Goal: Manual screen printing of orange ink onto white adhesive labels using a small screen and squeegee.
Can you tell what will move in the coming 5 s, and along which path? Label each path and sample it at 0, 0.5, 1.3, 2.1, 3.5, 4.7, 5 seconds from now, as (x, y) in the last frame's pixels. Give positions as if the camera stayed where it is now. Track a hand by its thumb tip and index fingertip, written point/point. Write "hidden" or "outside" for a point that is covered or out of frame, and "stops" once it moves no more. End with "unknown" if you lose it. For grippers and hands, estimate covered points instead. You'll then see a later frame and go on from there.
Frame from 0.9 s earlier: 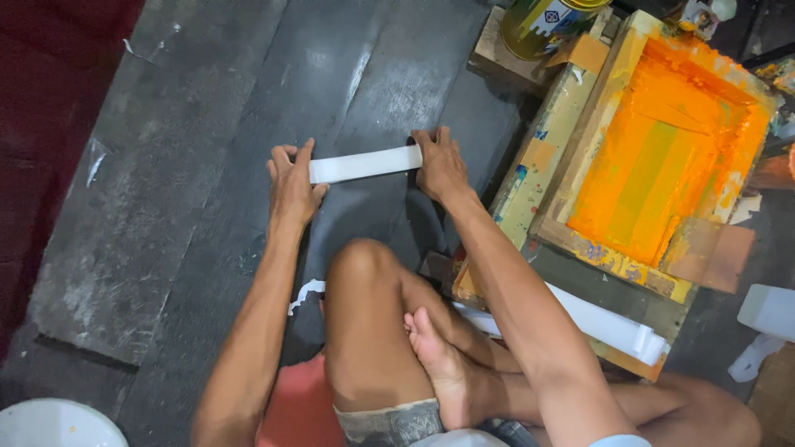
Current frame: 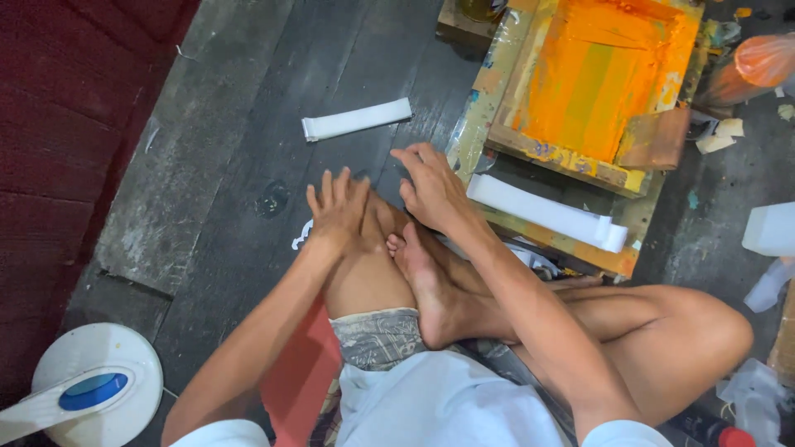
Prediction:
single translucent white label strip: hidden hidden hidden (605, 219) (618, 221) (596, 212) (578, 164)
wooden printing screen with orange ink: (594, 84) (594, 84) (594, 84) (594, 84) (594, 84) (594, 84) (638, 59)
left hand: (358, 252)/(362, 185) (496, 198)/(499, 178) (530, 220)/(525, 210) (549, 207)/(551, 206) (576, 216)/(572, 221) (501, 158)/(503, 127) (552, 99)/(542, 63)
right hand: (409, 181)/(392, 153) (542, 206)/(534, 188) (584, 239)/(603, 230) (690, 237)/(686, 237) (679, 235)/(705, 226) (619, 249)/(611, 240) (583, 218)/(586, 180)

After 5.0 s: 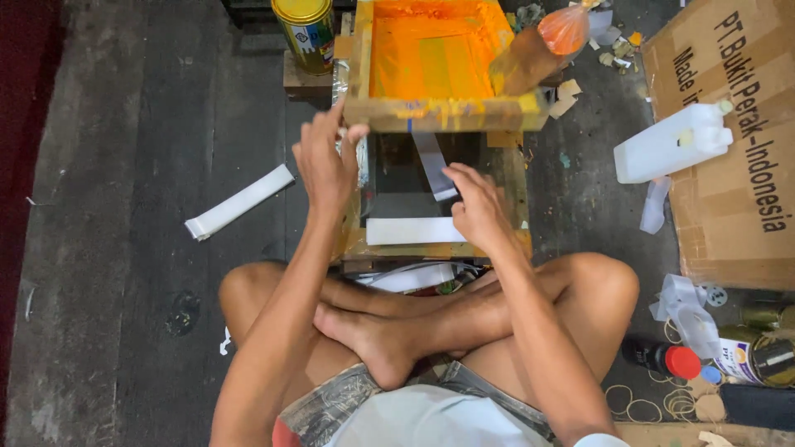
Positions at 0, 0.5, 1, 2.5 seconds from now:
single translucent white label strip: (432, 161) (435, 133) stops
wooden printing screen with orange ink: (437, 60) (442, 32) (439, 32) (439, 38)
left hand: (363, 122)/(344, 96) (368, 84)/(343, 59) (366, 85)/(341, 60) (366, 90)/(341, 66)
right hand: (458, 204)/(445, 171) (433, 202)/(428, 174) (435, 200)/(427, 172) (449, 205)/(431, 178)

